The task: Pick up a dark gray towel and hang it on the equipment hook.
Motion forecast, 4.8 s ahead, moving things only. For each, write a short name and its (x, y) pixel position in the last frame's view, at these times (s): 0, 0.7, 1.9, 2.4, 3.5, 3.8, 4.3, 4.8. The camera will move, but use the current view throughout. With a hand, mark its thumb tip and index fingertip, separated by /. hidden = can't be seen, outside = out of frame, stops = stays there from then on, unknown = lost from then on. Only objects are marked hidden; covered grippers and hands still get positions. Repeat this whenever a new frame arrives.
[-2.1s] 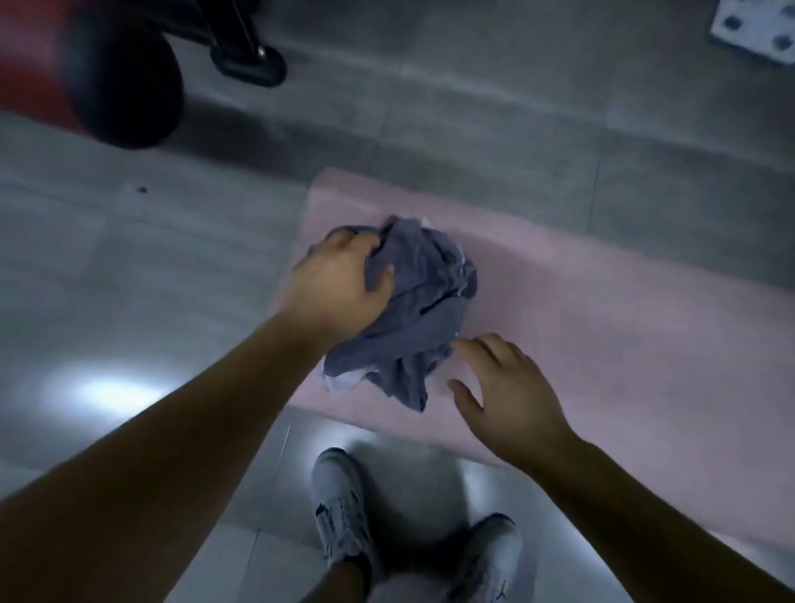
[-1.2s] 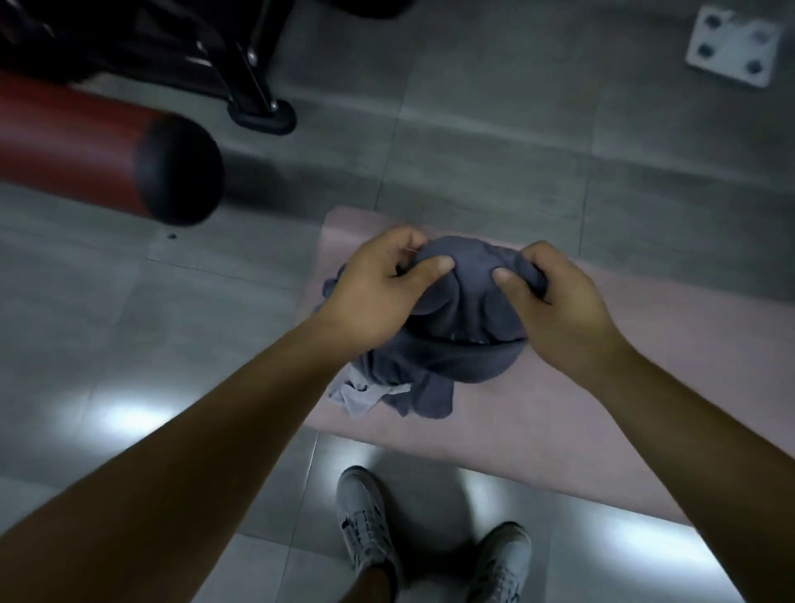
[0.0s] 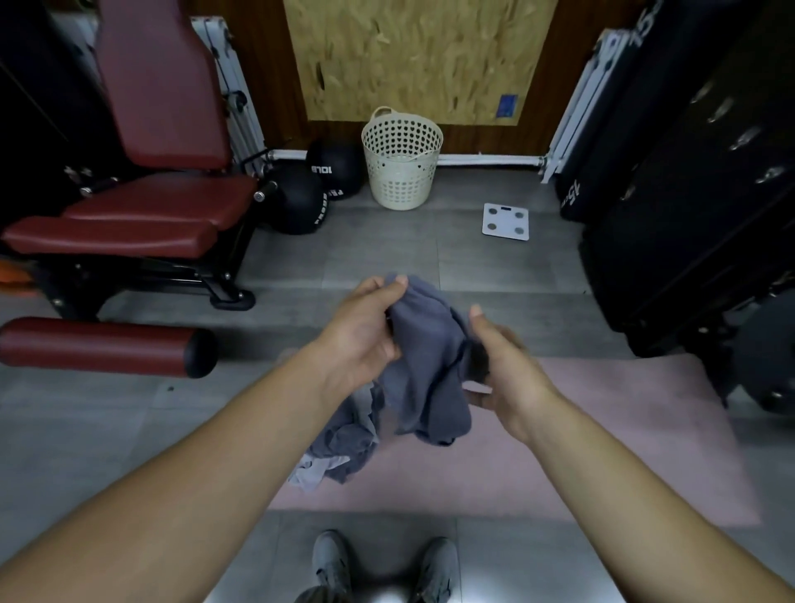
dark gray towel: (429, 361) (435, 296) (423, 369) (426, 332) (418, 370) (431, 421) (423, 409) (426, 383)
left hand: (409, 280)/(400, 291) (403, 330)/(401, 333) (406, 287)/(413, 285) (402, 303)/(408, 306) (376, 270)/(359, 264) (420, 339)/(415, 340) (402, 364)/(399, 337) (392, 347)/(405, 336)
right hand: (466, 306)/(457, 326) (495, 216)/(485, 228) (436, 316)/(456, 351) (425, 370)/(438, 330) (461, 346)/(470, 360) (456, 342)/(457, 345) (465, 352)/(491, 369) (525, 314)/(499, 316)

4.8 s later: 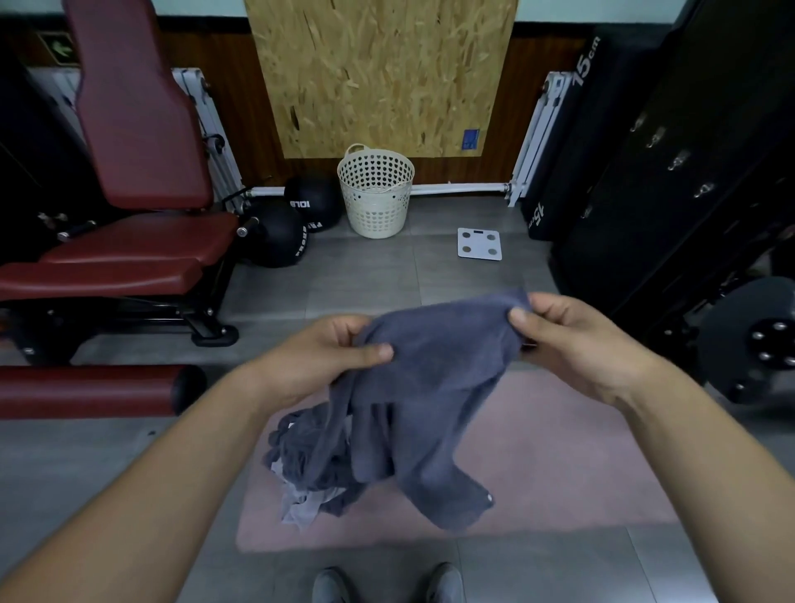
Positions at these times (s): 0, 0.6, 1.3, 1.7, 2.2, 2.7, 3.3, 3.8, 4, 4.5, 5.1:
dark gray towel: (425, 385) (414, 382) (421, 407) (364, 370) (341, 385) (379, 377) (379, 396) (421, 396) (413, 391) (407, 396) (400, 412)
left hand: (392, 355)/(401, 347) (383, 269)/(394, 270) (431, 363)/(427, 336) (310, 257)/(306, 266) (379, 311)/(381, 316) (300, 307)/(294, 280) (321, 279)/(317, 284) (402, 335)/(396, 332) (370, 318)/(364, 322) (373, 320)/(355, 311) (388, 340)/(389, 345)
right hand: (506, 314)/(484, 320) (441, 366)/(458, 381) (420, 335)/(418, 354) (491, 355)/(483, 369) (395, 364)/(403, 372) (406, 341)/(423, 369) (439, 370)/(469, 393) (450, 356)/(457, 366) (477, 340)/(477, 355) (473, 325)/(456, 316) (434, 344)/(427, 346)

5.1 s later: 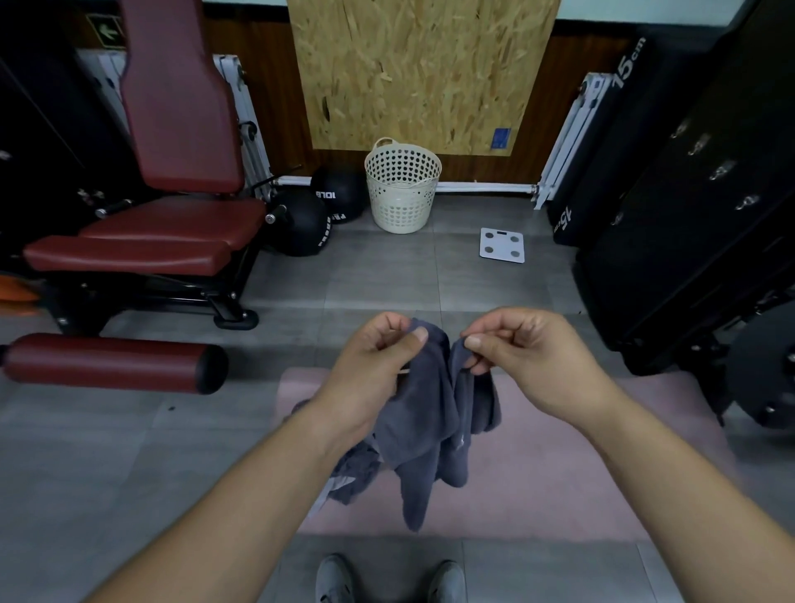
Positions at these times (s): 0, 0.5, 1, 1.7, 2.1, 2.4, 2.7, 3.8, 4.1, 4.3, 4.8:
dark gray towel: (432, 404) (442, 399) (453, 414) (421, 372) (407, 368) (402, 363) (410, 367) (395, 368) (394, 378) (393, 385) (386, 386)
left hand: (423, 332)/(425, 337) (439, 348)/(433, 349) (441, 351)/(451, 334) (368, 263)/(371, 256) (282, 241)/(296, 240) (272, 255)/(284, 255) (269, 277)/(277, 271) (249, 280)/(257, 274) (244, 286)/(251, 280) (242, 289)/(250, 283) (256, 286)/(264, 281)
right hand: (470, 340)/(464, 340) (458, 337)/(455, 344) (442, 330)/(439, 329) (461, 375)/(470, 384) (496, 406)/(516, 400) (515, 378)/(537, 392) (518, 359)/(534, 376) (555, 346)/(534, 367) (526, 364)/(536, 382) (509, 389)/(524, 405) (544, 417)/(560, 420)

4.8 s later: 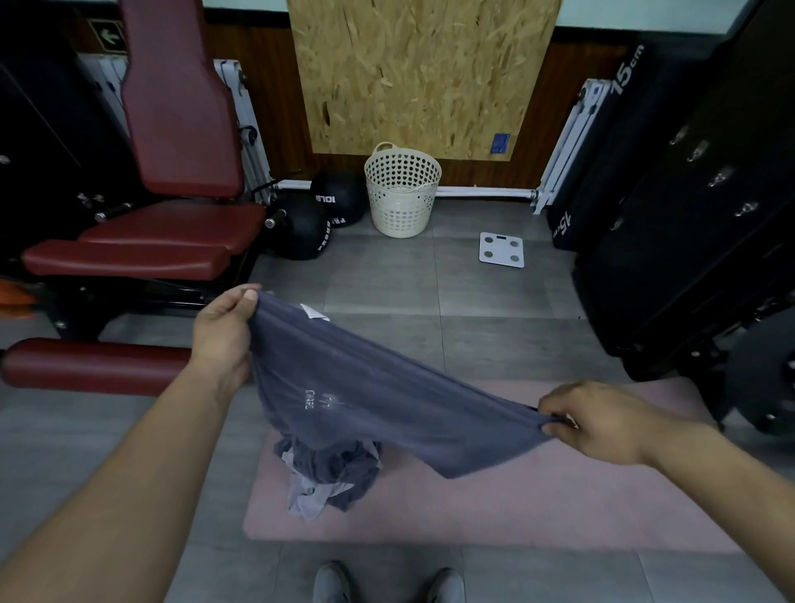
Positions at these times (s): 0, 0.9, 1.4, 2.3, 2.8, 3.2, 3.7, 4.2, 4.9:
dark gray towel: (385, 395) (395, 386) (423, 366) (433, 408) (431, 416) (417, 429) (398, 381) (385, 371) (431, 370)
left hand: (254, 294)/(263, 289) (241, 292)/(249, 288) (250, 292)/(259, 289) (432, 348)/(443, 343) (429, 354)/(436, 342) (416, 365)/(426, 351) (363, 322)/(379, 312) (316, 306)/(331, 301) (348, 325)/(350, 323)
right hand: (545, 427)/(561, 430) (561, 389)/(581, 408) (582, 344)/(590, 341) (441, 335)/(445, 355) (446, 338)/(447, 356) (442, 360)/(422, 356) (474, 388)/(473, 374) (471, 373)/(489, 374) (490, 316)/(496, 303)

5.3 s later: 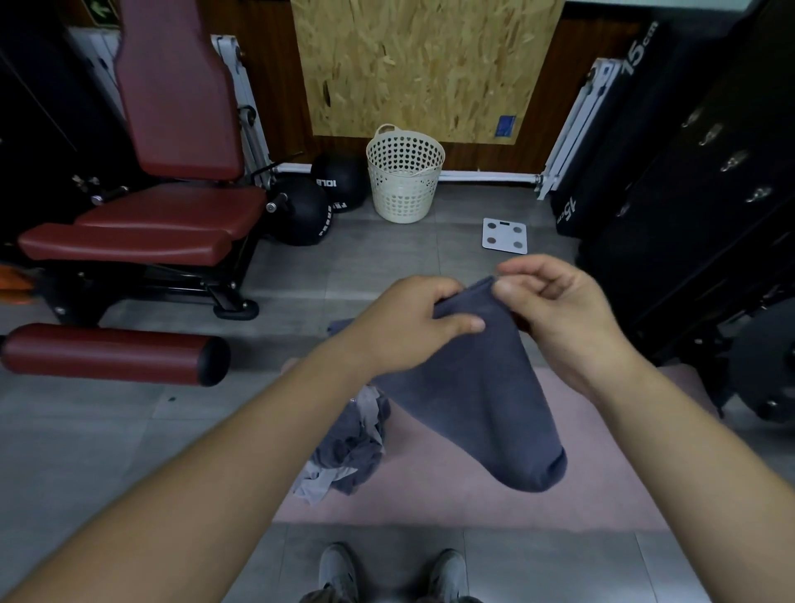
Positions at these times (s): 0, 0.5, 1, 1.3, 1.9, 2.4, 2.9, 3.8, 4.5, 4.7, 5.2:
dark gray towel: (475, 379) (421, 347) (380, 391) (386, 384) (431, 378) (473, 351) (466, 321) (426, 346) (446, 401) (446, 403) (434, 382)
left hand: (480, 320)/(454, 320) (418, 253)/(432, 247) (330, 283)/(389, 292) (363, 276)/(419, 284) (489, 314)/(483, 318) (389, 347)/(381, 330) (360, 232)/(400, 255) (400, 306)/(432, 308) (435, 374)/(452, 344) (433, 356)/(463, 354) (432, 341)/(437, 341)
right hand: (499, 284)/(499, 272) (494, 383)/(466, 412) (476, 387)/(454, 393) (504, 375)/(470, 409) (516, 302)/(509, 286) (524, 264)/(526, 272) (591, 231)/(579, 247) (425, 378)/(448, 356) (471, 336)/(471, 342) (453, 345)/(447, 352) (445, 413)/(449, 369)

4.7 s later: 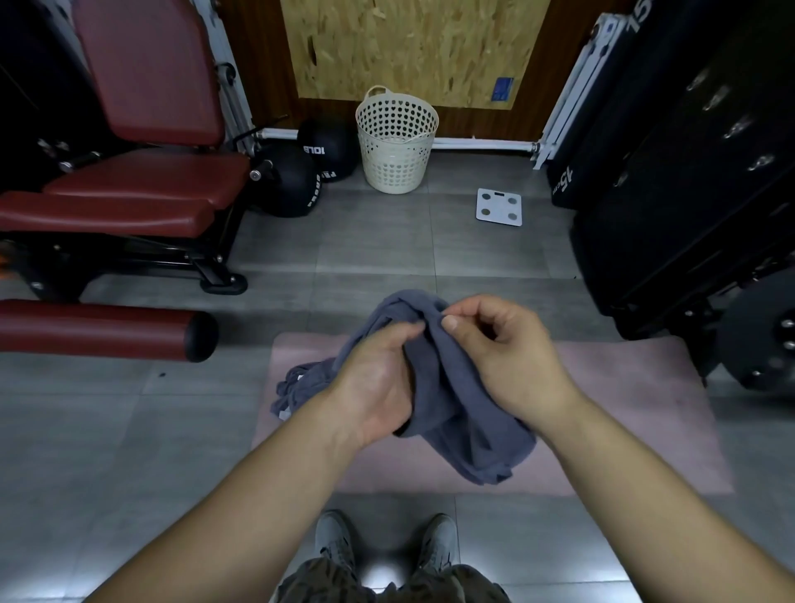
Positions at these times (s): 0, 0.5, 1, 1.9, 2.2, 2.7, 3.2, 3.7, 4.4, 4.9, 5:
dark gray towel: (441, 379) (428, 358) (457, 383) (442, 388) (446, 389) (438, 377) (429, 345) (428, 345) (421, 363) (431, 358) (431, 352)
left hand: (428, 331)/(459, 328) (426, 315)/(432, 316) (433, 353)/(454, 355) (415, 336)/(437, 334) (431, 345)/(446, 342) (426, 334)/(433, 336) (410, 322)/(415, 310) (371, 360)/(386, 313) (389, 370)/(397, 354) (362, 303)/(397, 320) (375, 329)/(403, 340)
right hand: (449, 320)/(442, 326) (440, 390)/(444, 344) (488, 306)/(487, 323) (452, 345)/(462, 341) (454, 343)/(463, 343) (473, 329)/(462, 314) (483, 330)/(472, 335) (506, 337)/(494, 307) (528, 300)/(466, 349) (502, 299)/(485, 305) (496, 297)/(485, 300)

